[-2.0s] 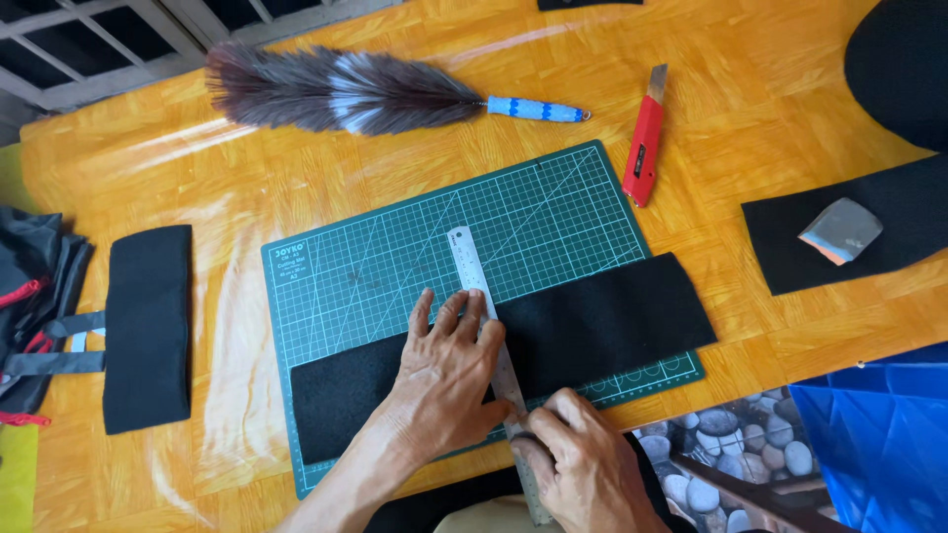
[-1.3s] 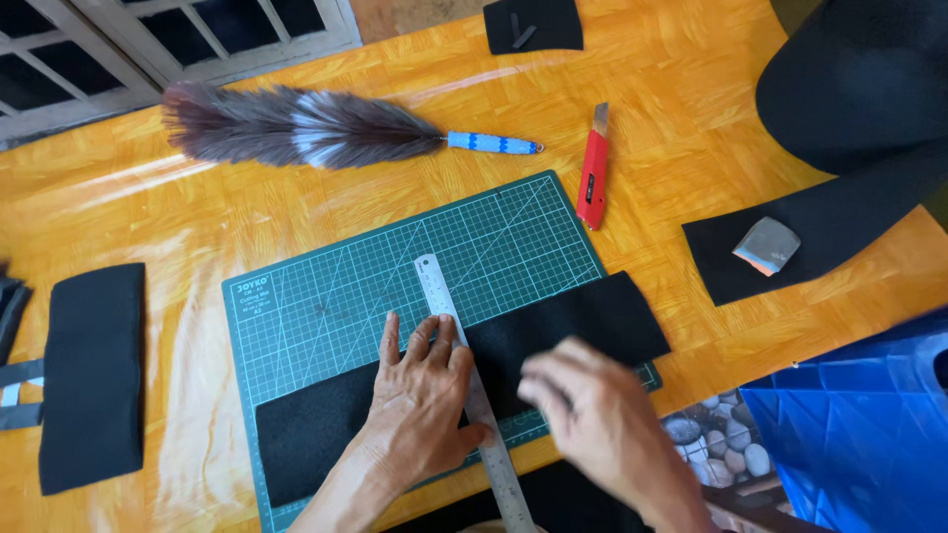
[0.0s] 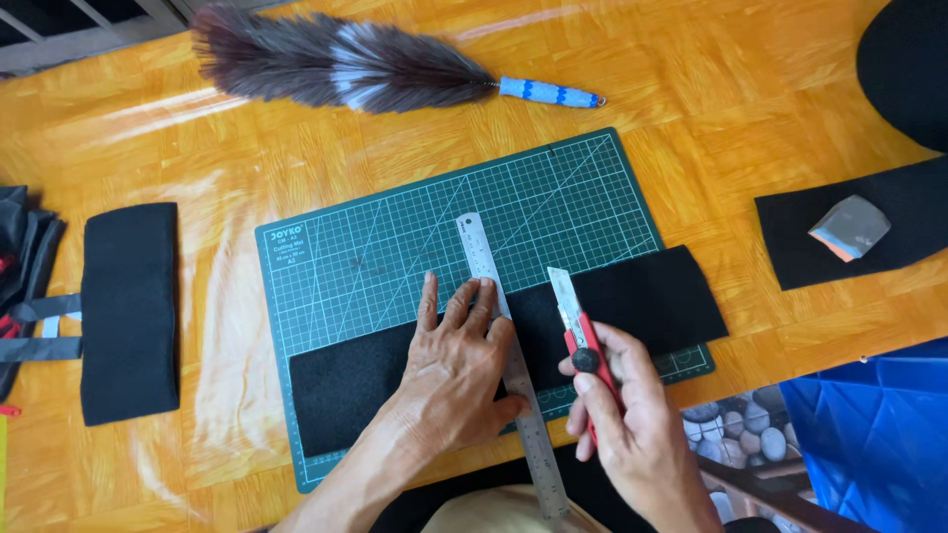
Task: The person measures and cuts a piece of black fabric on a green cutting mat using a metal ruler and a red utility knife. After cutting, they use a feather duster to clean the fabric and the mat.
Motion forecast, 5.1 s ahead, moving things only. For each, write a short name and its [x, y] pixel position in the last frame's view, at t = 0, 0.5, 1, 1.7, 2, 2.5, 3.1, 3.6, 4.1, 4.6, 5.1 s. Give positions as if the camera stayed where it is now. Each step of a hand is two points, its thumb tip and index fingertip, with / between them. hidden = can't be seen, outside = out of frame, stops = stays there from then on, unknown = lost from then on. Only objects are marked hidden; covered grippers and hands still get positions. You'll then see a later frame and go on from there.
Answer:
red utility knife: [581, 341] [542, 341] [531, 339] [535, 367] [545, 394] [557, 440] [563, 441] [581, 387] [534, 335] [527, 341] [541, 389]
right hand: [585, 376]/[584, 325] [553, 391]/[550, 322] [534, 395]/[537, 324] [549, 435]/[544, 355] [558, 471]/[555, 382] [567, 526]/[567, 433] [586, 531]/[569, 435] [590, 446]/[585, 369] [544, 392]/[535, 316] [530, 404]/[526, 329] [558, 468]/[545, 383]

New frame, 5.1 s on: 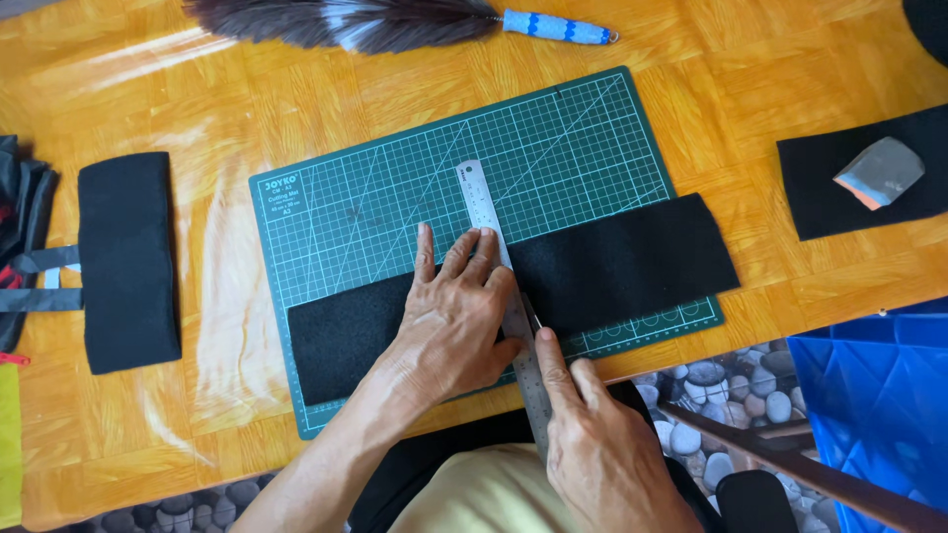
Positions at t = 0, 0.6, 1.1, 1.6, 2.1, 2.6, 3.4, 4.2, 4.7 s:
red utility knife: [542, 338] [558, 381] [576, 361] [539, 282] [526, 278] [525, 286] [556, 391] [536, 283] [526, 283]
right hand: [558, 417]/[546, 333] [571, 473]/[560, 381] [587, 429]/[580, 355] [549, 349]/[541, 272] [527, 346]/[528, 270] [528, 356]/[527, 281] [568, 484]/[560, 392] [540, 347]/[539, 273] [524, 349]/[526, 273]

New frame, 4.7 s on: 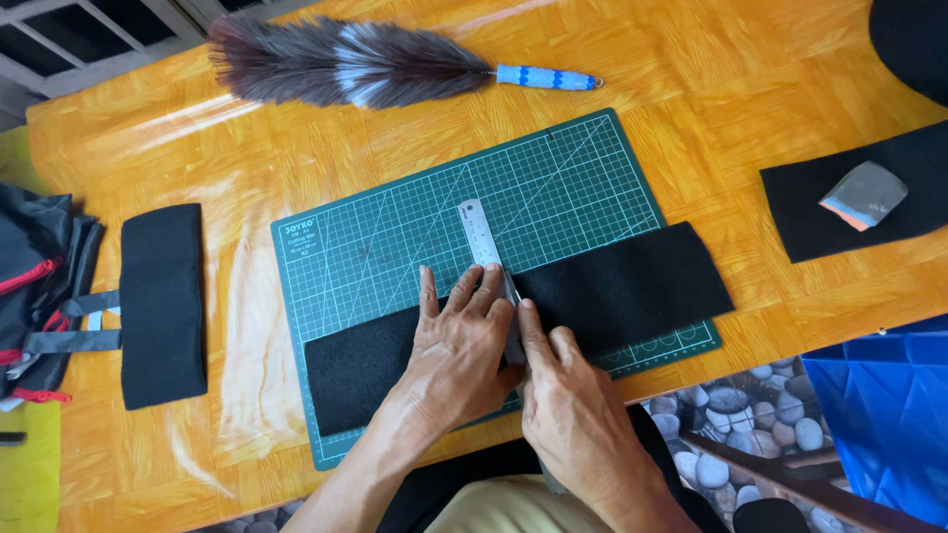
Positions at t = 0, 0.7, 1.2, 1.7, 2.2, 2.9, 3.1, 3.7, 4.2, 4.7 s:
red utility knife: [524, 311] [538, 358] [561, 412] [559, 347] [530, 306] [525, 314] [533, 340] [564, 419] [553, 333] [528, 306]
right hand: [525, 375]/[524, 301] [557, 436]/[543, 351] [574, 505]/[565, 410] [570, 410]/[564, 330] [535, 370]/[531, 297] [529, 381]/[527, 309] [548, 413]/[538, 334] [579, 509]/[568, 414] [565, 386]/[557, 307] [534, 369]/[528, 296]

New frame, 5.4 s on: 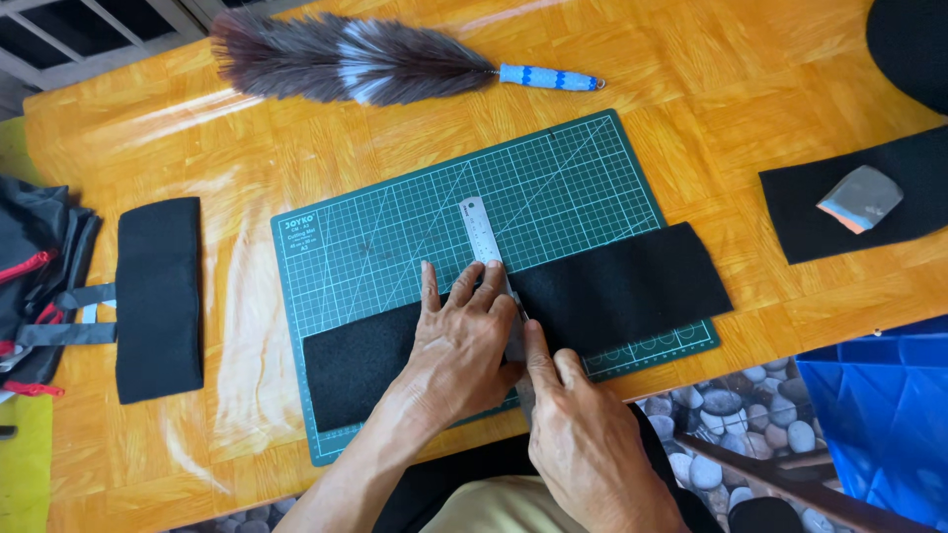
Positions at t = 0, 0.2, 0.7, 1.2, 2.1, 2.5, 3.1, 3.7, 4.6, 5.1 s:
red utility knife: [529, 329] [537, 351] [561, 409] [552, 325] [526, 309] [541, 357] [564, 415] [541, 311] [526, 314] [548, 378]
right hand: [548, 401]/[532, 323] [559, 434]/[542, 345] [573, 498]/[564, 405] [562, 386]/[554, 304] [530, 375]/[526, 301] [561, 437]/[545, 353] [579, 503]/[568, 408] [551, 376]/[544, 297] [528, 381]/[530, 310] [564, 460]/[550, 373]

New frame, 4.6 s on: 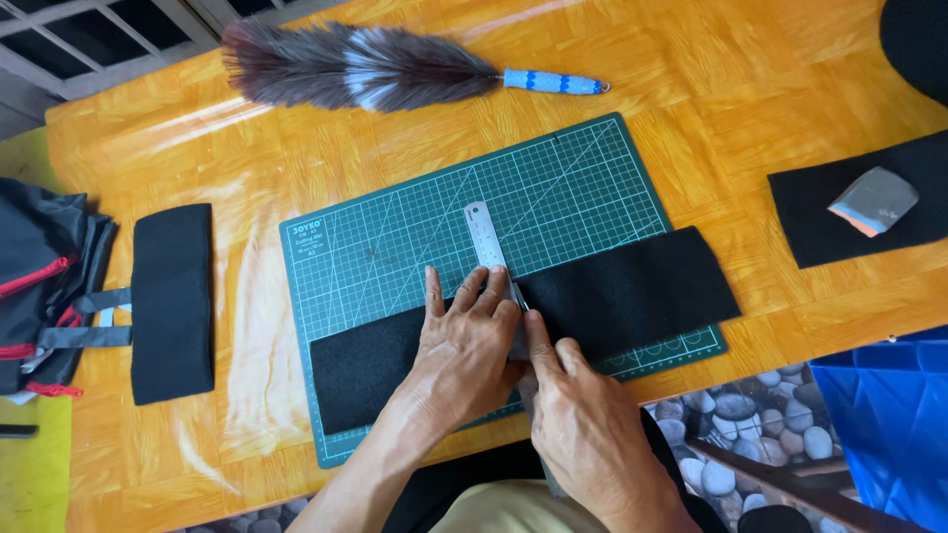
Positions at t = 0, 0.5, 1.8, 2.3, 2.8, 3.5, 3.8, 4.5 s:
red utility knife: [529, 318] [551, 382] [530, 315] [527, 314] [542, 360] [573, 424] [570, 346] [529, 315]
right hand: [531, 385]/[533, 314] [567, 465]/[554, 377] [530, 376]/[533, 305] [532, 374]/[528, 301] [562, 438]/[546, 353] [594, 499]/[577, 403] [578, 400]/[573, 320] [530, 375]/[530, 304]

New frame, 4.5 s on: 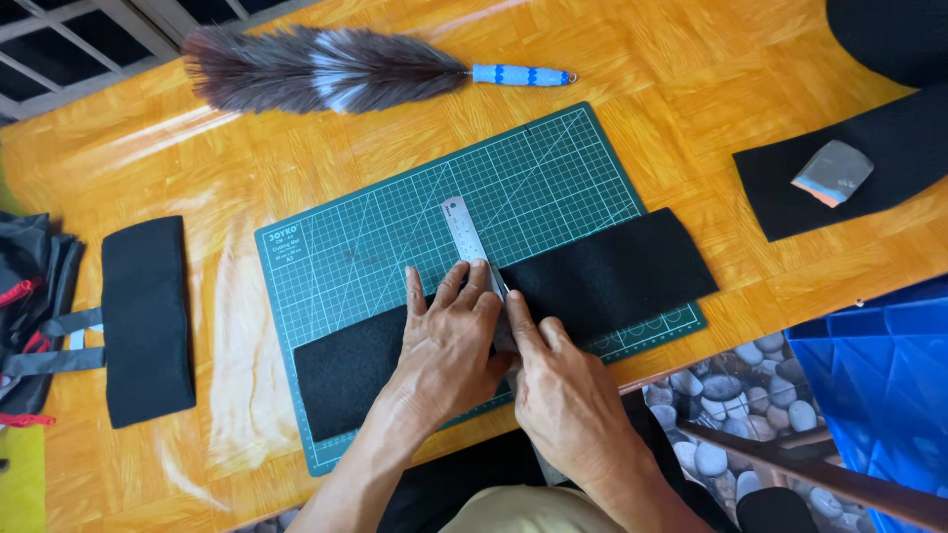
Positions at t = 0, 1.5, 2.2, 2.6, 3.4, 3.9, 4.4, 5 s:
red utility knife: [511, 303] [576, 373] [523, 295] [508, 297] [534, 360] [560, 346] [511, 299] [515, 325]
right hand: [516, 363]/[511, 292] [593, 448]/[573, 366] [536, 352]/[525, 279] [520, 357]/[508, 286] [558, 437]/[537, 355] [576, 408]/[558, 328] [528, 357]/[515, 287] [531, 388]/[518, 318]

